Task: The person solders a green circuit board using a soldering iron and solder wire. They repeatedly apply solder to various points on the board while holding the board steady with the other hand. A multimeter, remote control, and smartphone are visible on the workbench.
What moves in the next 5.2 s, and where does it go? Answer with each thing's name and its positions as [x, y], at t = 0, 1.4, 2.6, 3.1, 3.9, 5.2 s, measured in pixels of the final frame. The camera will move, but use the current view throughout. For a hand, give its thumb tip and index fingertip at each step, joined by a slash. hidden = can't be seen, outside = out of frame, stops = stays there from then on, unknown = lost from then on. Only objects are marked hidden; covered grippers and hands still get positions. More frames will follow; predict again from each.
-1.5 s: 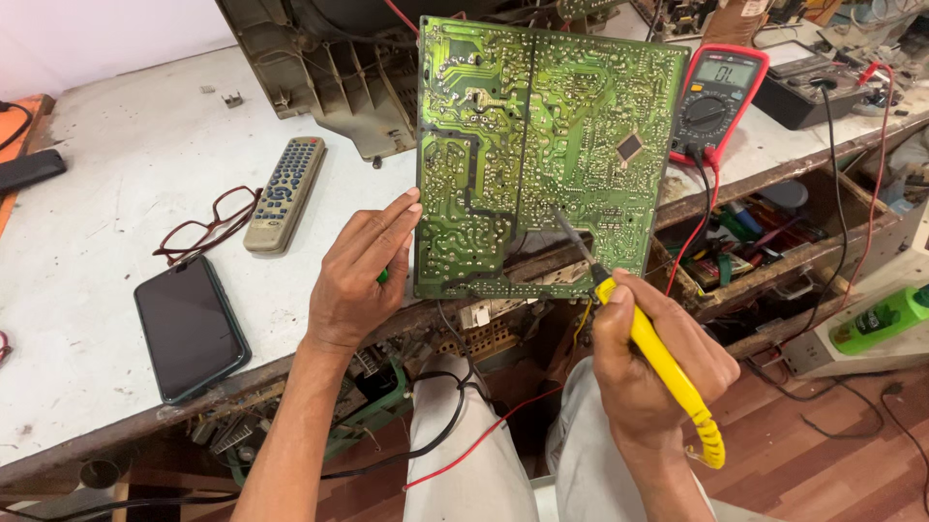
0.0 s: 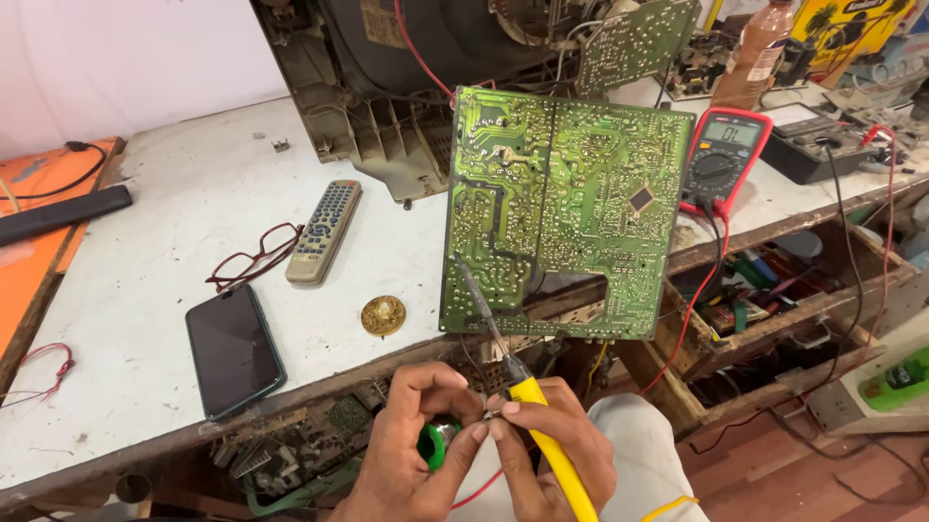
yellow soldering iron: [531, 397] [590, 395] [716, 351] [699, 349] [686, 345] [678, 346]
green solder wire spool: [437, 442] [369, 316] [504, 297] [536, 281] stops
left hand: [482, 429]/[459, 382] [381, 298]/[370, 300] [532, 269]/[523, 266] [563, 255]/[552, 254] stops
right hand: [492, 417]/[515, 406] [552, 398]/[573, 395] [723, 340]/[712, 318] [699, 337]/[694, 322] [684, 330]/[680, 317] [673, 330]/[671, 315]

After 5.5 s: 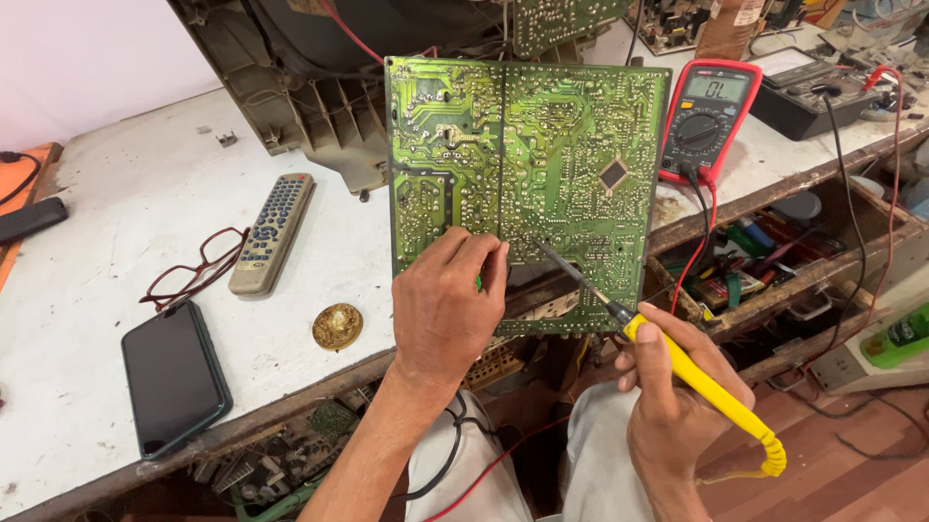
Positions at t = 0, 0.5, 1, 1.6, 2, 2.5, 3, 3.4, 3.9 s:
yellow soldering iron: [656, 342] [651, 341] [657, 345] [645, 343] stops
right hand: [651, 325]/[648, 307] [649, 323]/[646, 306] [657, 328]/[654, 311] [641, 330]/[639, 311] [631, 333]/[632, 313] [634, 333]/[638, 314] [638, 333]/[641, 313] stops

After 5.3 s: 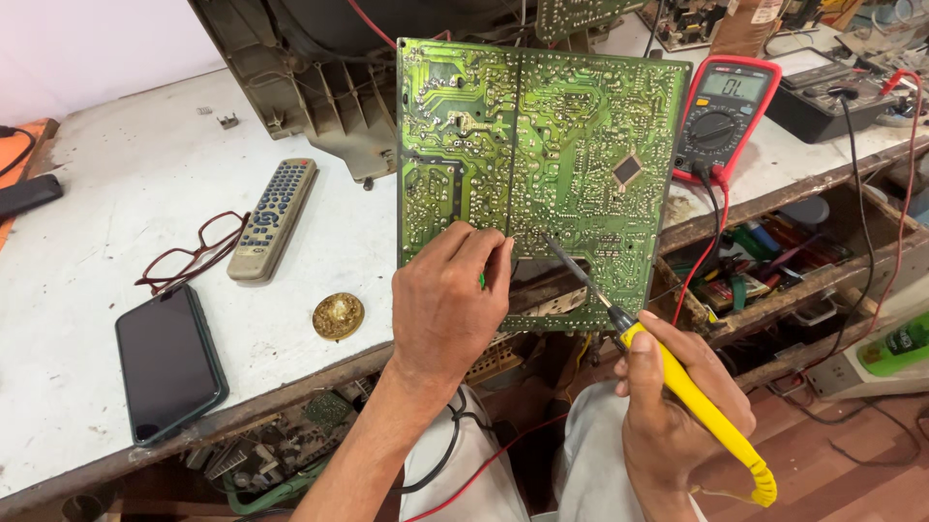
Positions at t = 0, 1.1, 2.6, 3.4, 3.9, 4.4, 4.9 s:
green solder wire spool: [482, 280] [482, 281] [471, 288] [453, 294] stops
left hand: [508, 243]/[495, 246] [509, 244]/[496, 245] [499, 252]/[488, 250] [483, 254]/[472, 253] stops

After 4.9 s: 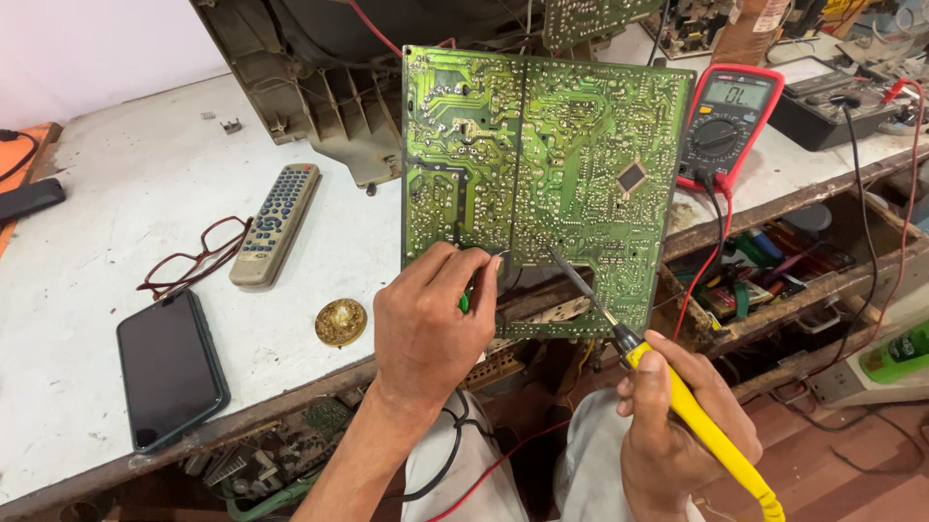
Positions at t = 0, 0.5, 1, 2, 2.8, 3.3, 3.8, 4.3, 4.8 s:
yellow soldering iron: [652, 370] [643, 365] [639, 365] [637, 363] [637, 363] [638, 362] [650, 366] [640, 376] [627, 376]
right hand: [657, 351]/[656, 335] [643, 348]/[646, 329] [640, 347]/[643, 327] [636, 345]/[643, 323] [636, 345]/[642, 323] [636, 345]/[642, 323] [649, 347]/[655, 330] [639, 357]/[646, 338] [626, 355]/[637, 337]

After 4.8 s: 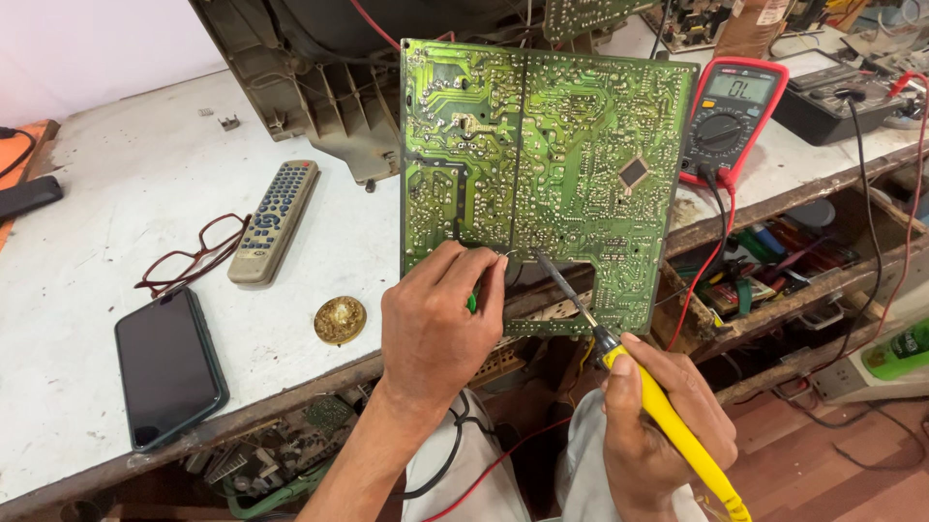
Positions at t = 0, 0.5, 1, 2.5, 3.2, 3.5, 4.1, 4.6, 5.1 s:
yellow soldering iron: [629, 373] [633, 370] [640, 370] [631, 373] [641, 381] [648, 388] [650, 395] [635, 387] [635, 378]
green solder wire spool: [473, 300] [486, 292] [494, 288] [492, 291] [484, 296] [485, 300] [484, 335] [472, 326] [450, 312]
left hand: [503, 262]/[492, 260] [513, 259]/[501, 260] [521, 256]/[509, 260] [519, 256]/[508, 254] [511, 262]/[501, 260] [512, 264]/[501, 262] [507, 298]/[502, 293] [498, 287]/[491, 285] [480, 272]/[470, 270]
right hand: [627, 352]/[639, 334] [631, 351]/[638, 332] [635, 352]/[641, 332] [630, 355]/[637, 334] [638, 361]/[645, 343] [649, 366]/[656, 353] [658, 378]/[658, 365] [635, 370]/[641, 356] [639, 371]/[644, 355]

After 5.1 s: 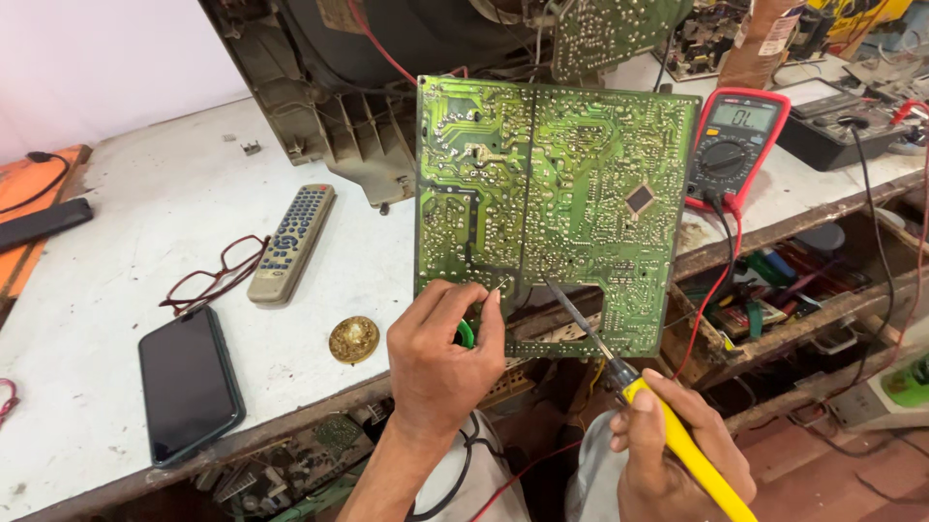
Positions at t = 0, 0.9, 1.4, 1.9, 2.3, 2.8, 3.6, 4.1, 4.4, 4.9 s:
yellow soldering iron: [644, 402] [647, 401] [652, 390] [668, 392] [694, 313] [668, 346] [655, 345] [648, 342] stops
green solder wire spool: [463, 334] [385, 340] [296, 331] [283, 324] [408, 280] [465, 275] [475, 272] stops
left hand: [493, 295]/[483, 293] [422, 302]/[420, 305] [328, 324]/[322, 322] [321, 296]/[313, 292] [447, 243]/[441, 244] [503, 244]/[500, 221] [508, 244]/[504, 220] stops
right hand: [648, 395]/[653, 379] [658, 396]/[655, 383] [663, 395]/[663, 372] [680, 386]/[676, 368] [726, 307]/[708, 299] [695, 332]/[678, 332] [679, 337]/[669, 328] [670, 336]/[664, 324] [671, 327]/[664, 319] [666, 326]/[661, 319]

